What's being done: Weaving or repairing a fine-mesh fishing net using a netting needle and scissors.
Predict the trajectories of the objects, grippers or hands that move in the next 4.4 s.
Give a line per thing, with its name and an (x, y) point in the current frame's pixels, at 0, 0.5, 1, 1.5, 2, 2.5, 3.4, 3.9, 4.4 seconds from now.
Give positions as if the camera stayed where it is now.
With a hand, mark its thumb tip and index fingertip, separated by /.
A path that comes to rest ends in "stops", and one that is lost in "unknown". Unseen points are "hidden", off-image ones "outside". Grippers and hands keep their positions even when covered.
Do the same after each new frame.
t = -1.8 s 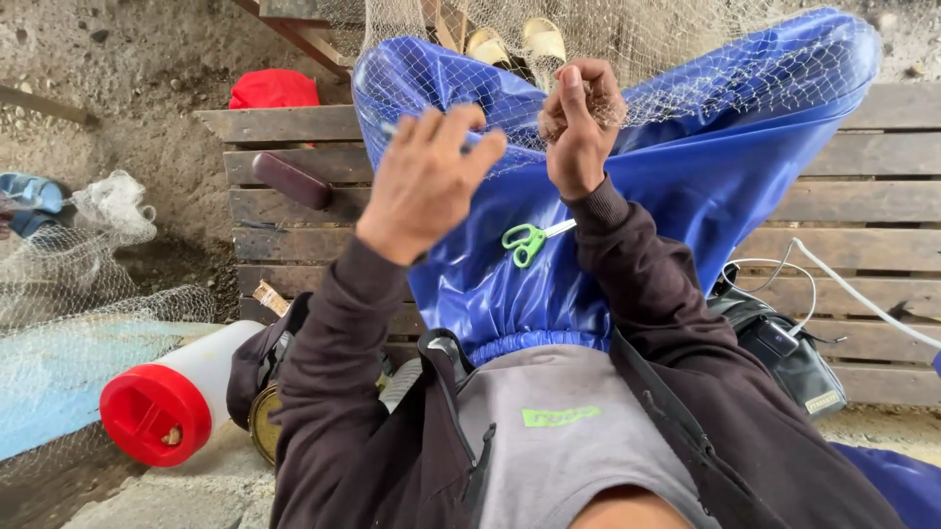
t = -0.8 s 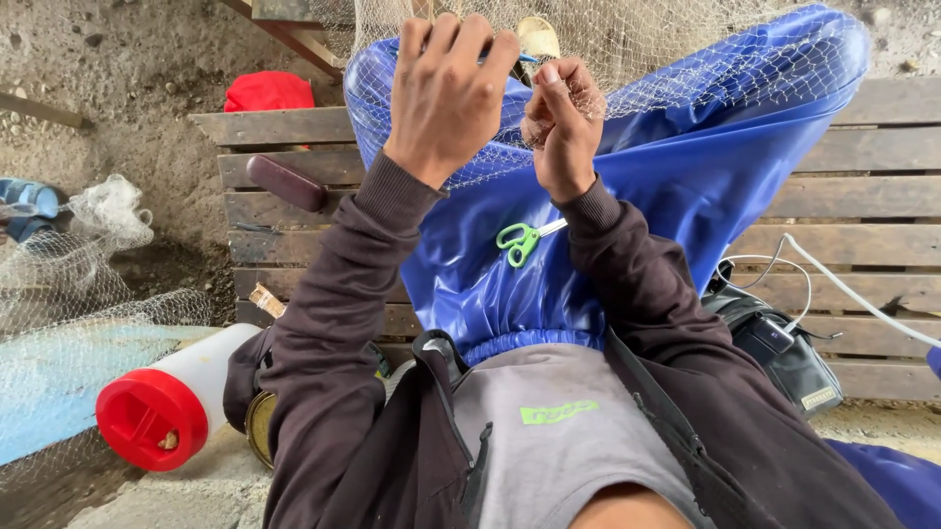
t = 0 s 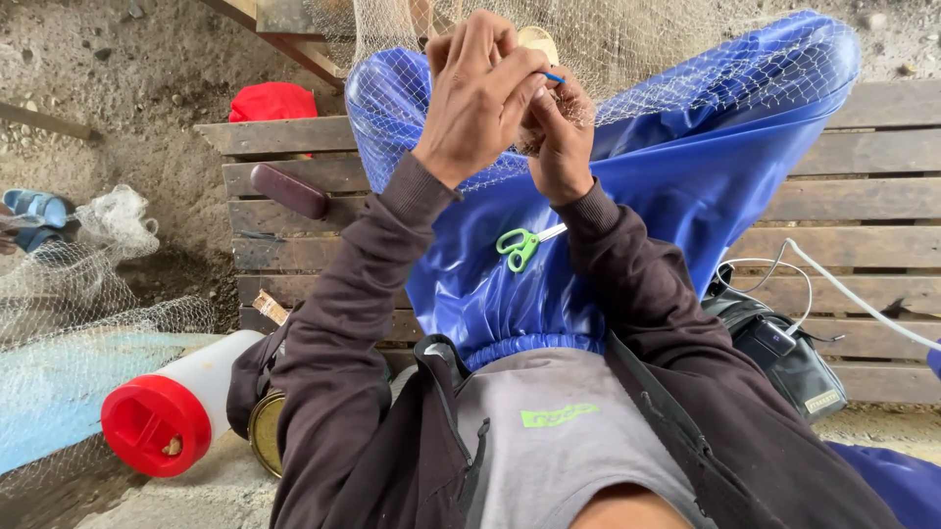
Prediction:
blue netting needle: (532, 73) (472, 80) (524, 162) (423, 195) (476, 261) (445, 256) (459, 37) (470, 133) (481, 222)
left hand: (546, 72)/(547, 61) (510, 86)/(511, 90) (536, 164)/(539, 138) (425, 200)/(420, 149) (510, 255)/(529, 235) (461, 250)/(493, 218) (502, 43)/(488, 68) (588, 155)/(596, 145) (475, 183)/(460, 144)
right hand: (535, 86)/(532, 84) (535, 89)/(536, 100) (523, 96)/(531, 112) (528, 98)/(533, 99) (525, 103)/(527, 113) (509, 111)/(510, 101) (493, 103)/(502, 124) (511, 123)/(523, 88) (503, 112)/(506, 115)

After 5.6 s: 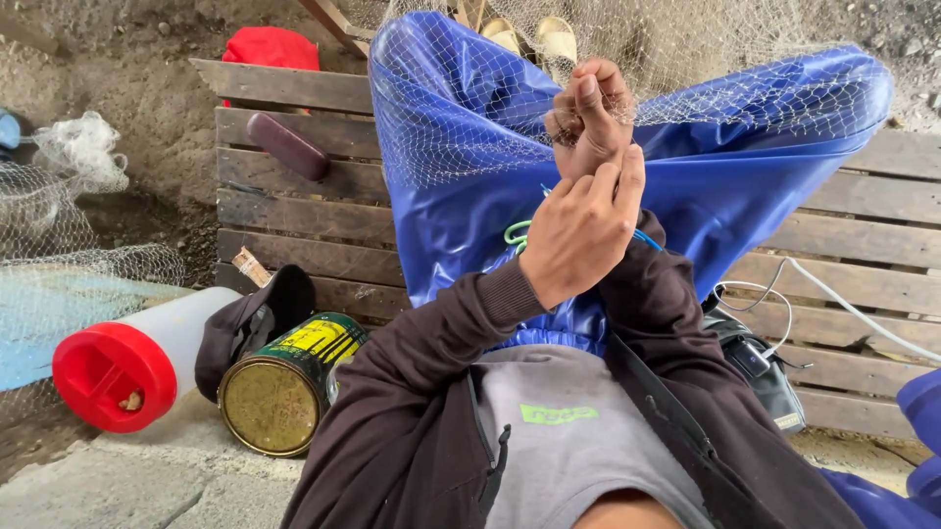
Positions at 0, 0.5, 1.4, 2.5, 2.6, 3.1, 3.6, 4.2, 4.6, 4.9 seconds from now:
blue netting needle: (610, 220) (667, 206) (658, 202) (630, 222) (632, 223) (620, 228) (517, 36) (550, 23) (579, 30) (569, 38)
white fine-mesh fishing net: (629, 109) (632, 105) (626, 97) (626, 105) (629, 106) (637, 105) (641, 97) (648, 97) stops
left hand: (621, 183)/(633, 144) (655, 148)/(652, 124) (643, 148)/(649, 109) (633, 177)/(633, 142) (632, 178)/(633, 142) (626, 182)/(631, 145) outside/(528, 6) (557, 8)/(550, 24) (559, 10)/(549, 24) (567, 28)/(558, 23)
right hand: (589, 79)/(581, 81) (525, 152)/(532, 123) (603, 64)/(584, 31) (573, 84)/(574, 85) (572, 85)/(575, 89) (583, 73)/(581, 82) (582, 67)/(588, 79) (588, 62)/(589, 76) (584, 62)/(584, 78) (581, 68)/(583, 82)

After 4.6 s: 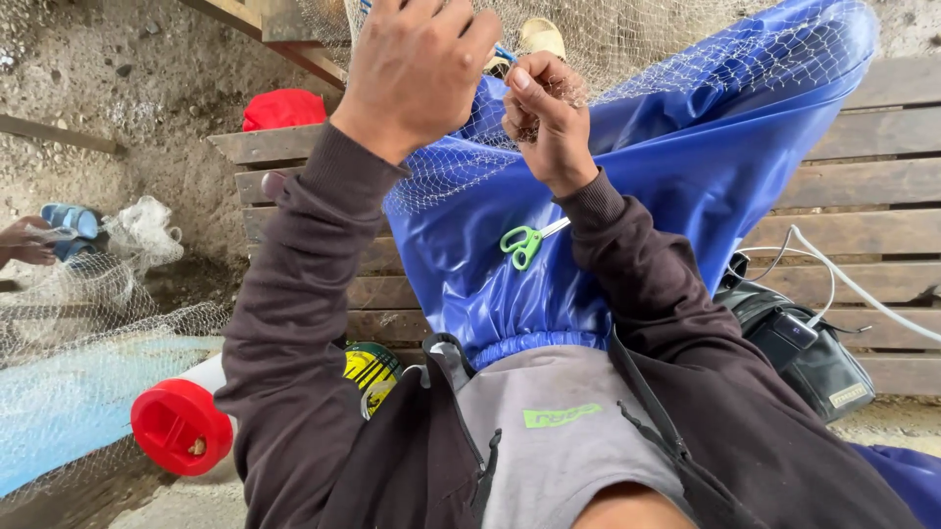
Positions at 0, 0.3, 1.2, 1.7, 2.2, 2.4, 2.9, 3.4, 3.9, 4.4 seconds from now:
blue netting needle: (493, 50) (487, 59) (483, 58) (513, 71) (470, 216) (448, 205) (501, 240) (505, 234) (494, 230) (446, 69)
left hand: (469, 37)/(464, 51) (482, 50)/(473, 48) (483, 53)/(472, 49) (515, 79)/(546, 67) (544, 207)/(538, 174) (443, 191)/(436, 149) (535, 229)/(555, 209) (543, 221)/(554, 197) (518, 222)/(537, 198) (467, 60)/(483, 43)
right hand: (511, 76)/(518, 89) (508, 83)/(517, 93) (509, 82)/(517, 91) (505, 85)/(504, 78) (503, 80)/(513, 86) (502, 81)/(515, 89) (514, 95)/(520, 104) (520, 99)/(521, 105) (520, 98)/(521, 104) (526, 79)/(532, 98)

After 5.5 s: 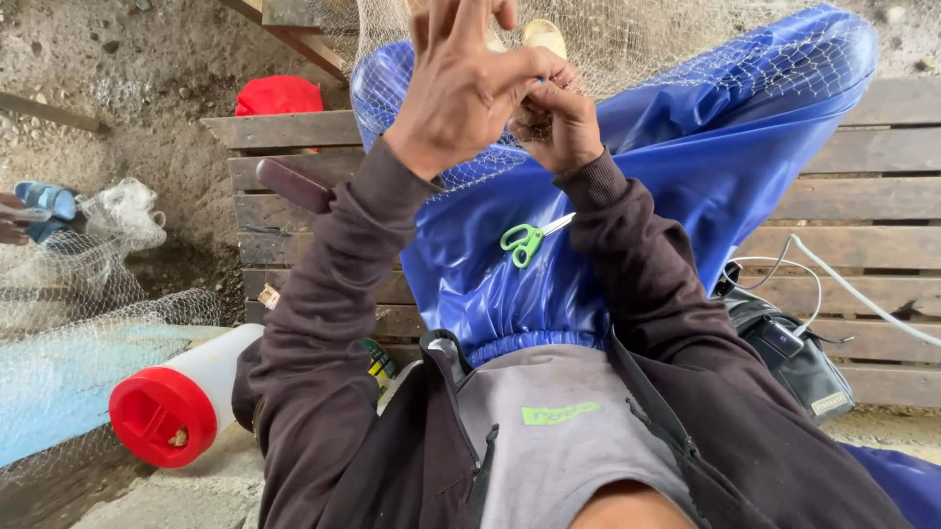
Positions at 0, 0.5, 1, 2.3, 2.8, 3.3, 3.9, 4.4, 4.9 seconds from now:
blue netting needle: hidden (505, 219) (469, 215) (418, 98) (311, 148) (472, 92) (594, 50) (496, 70) (515, 74)
left hand: (539, 68)/(546, 68) (579, 244)/(603, 236) (500, 192)/(514, 161) (493, 116)/(500, 102) (348, 131)/(383, 94) outside/(509, 62) (557, 58)/(566, 69) (475, 73)/(482, 69) (517, 73)/(529, 55)
right hand: (526, 86)/(532, 88) (525, 75)/(532, 88) (512, 91)/(519, 99) (545, 83)/(548, 99) (536, 84)/(540, 100) (533, 84)/(536, 94) (537, 59)/(534, 83) (539, 66)/(532, 88) (523, 79)/(511, 67)

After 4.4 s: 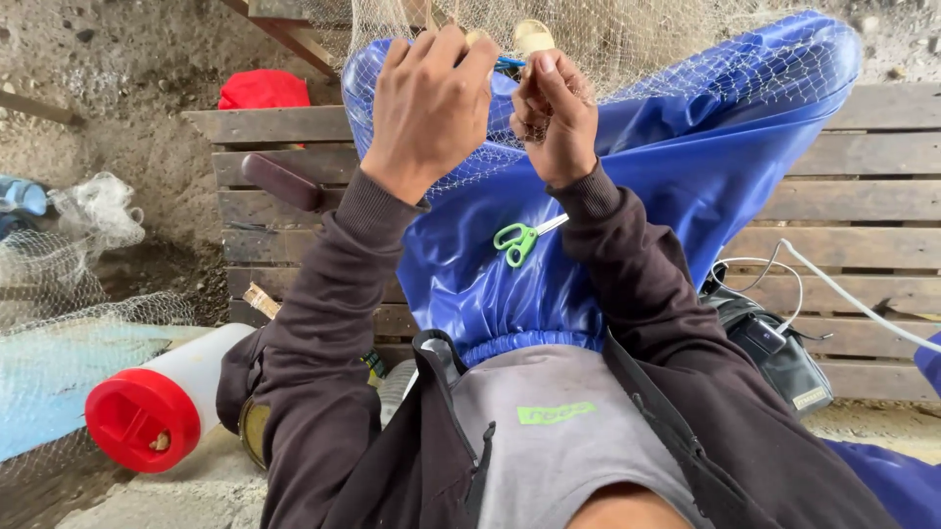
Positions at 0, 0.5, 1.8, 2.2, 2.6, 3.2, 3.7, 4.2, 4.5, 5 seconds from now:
blue netting needle: (497, 62) (519, 66) (524, 79) (553, 235) (463, 99) (463, 56) (467, 53) (485, 126) (511, 139) (517, 148)
white fine-mesh fishing net: (593, 94) (580, 98) (588, 94) (582, 93) (579, 88) (574, 86) (583, 88) (579, 99) stops
left hand: (476, 65)/(483, 61) (521, 65)/(533, 46) (545, 74)/(552, 67) (582, 231)/(600, 240) (459, 101)/(455, 96) (497, 59)/(491, 45) (494, 49)/(488, 67) (498, 126)/(500, 130) (519, 133)/(515, 138) (515, 141)/(516, 144)
right hand: (540, 60)/(533, 82) (523, 72)/(511, 60) (554, 45)/(520, 73) (521, 61)/(509, 86) (517, 63)/(511, 81) (513, 62)/(514, 71) (516, 64)/(508, 72) (516, 84)/(507, 87) (522, 89)/(519, 90) (527, 85)/(518, 96)

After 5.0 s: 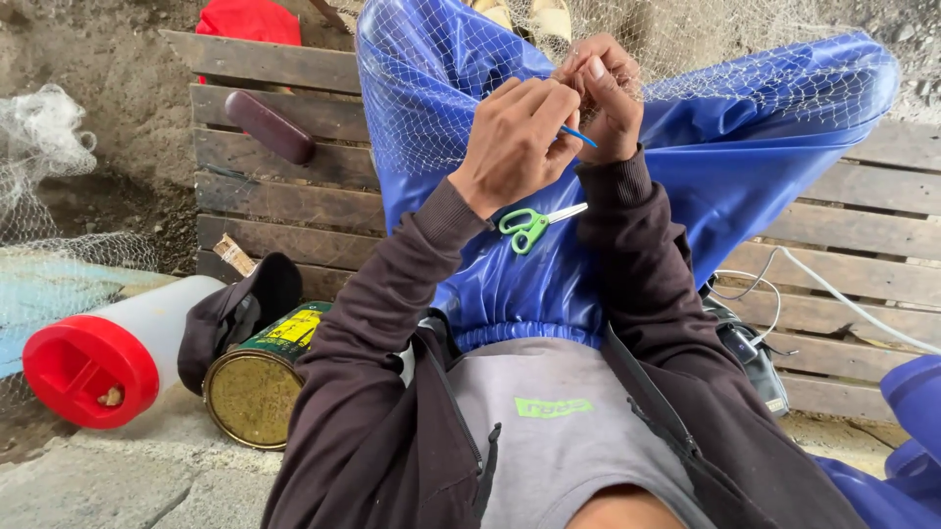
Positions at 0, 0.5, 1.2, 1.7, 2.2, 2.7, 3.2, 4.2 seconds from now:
blue netting needle: (565, 131) (572, 133) (578, 120) (517, 87) (547, 146) (550, 123) (573, 140) (548, 120)
white fine-mesh fishing net: (637, 88) (635, 87) (630, 83) (658, 79) (647, 78) (643, 79) stops
left hand: (562, 122)/(565, 126) (561, 115)/(562, 123) (576, 112)/(573, 115) (568, 85)/(562, 103) (584, 84)/(585, 81) (590, 95)/(586, 104) (578, 117)/(574, 136) (579, 122)/(570, 130)
right hand: (587, 63)/(572, 74) (585, 59)/(574, 72) (587, 59)/(583, 63) (565, 61)/(566, 51) (556, 50)/(562, 45) (570, 48)/(571, 48) (578, 65)/(576, 64) (575, 59)/(574, 64)

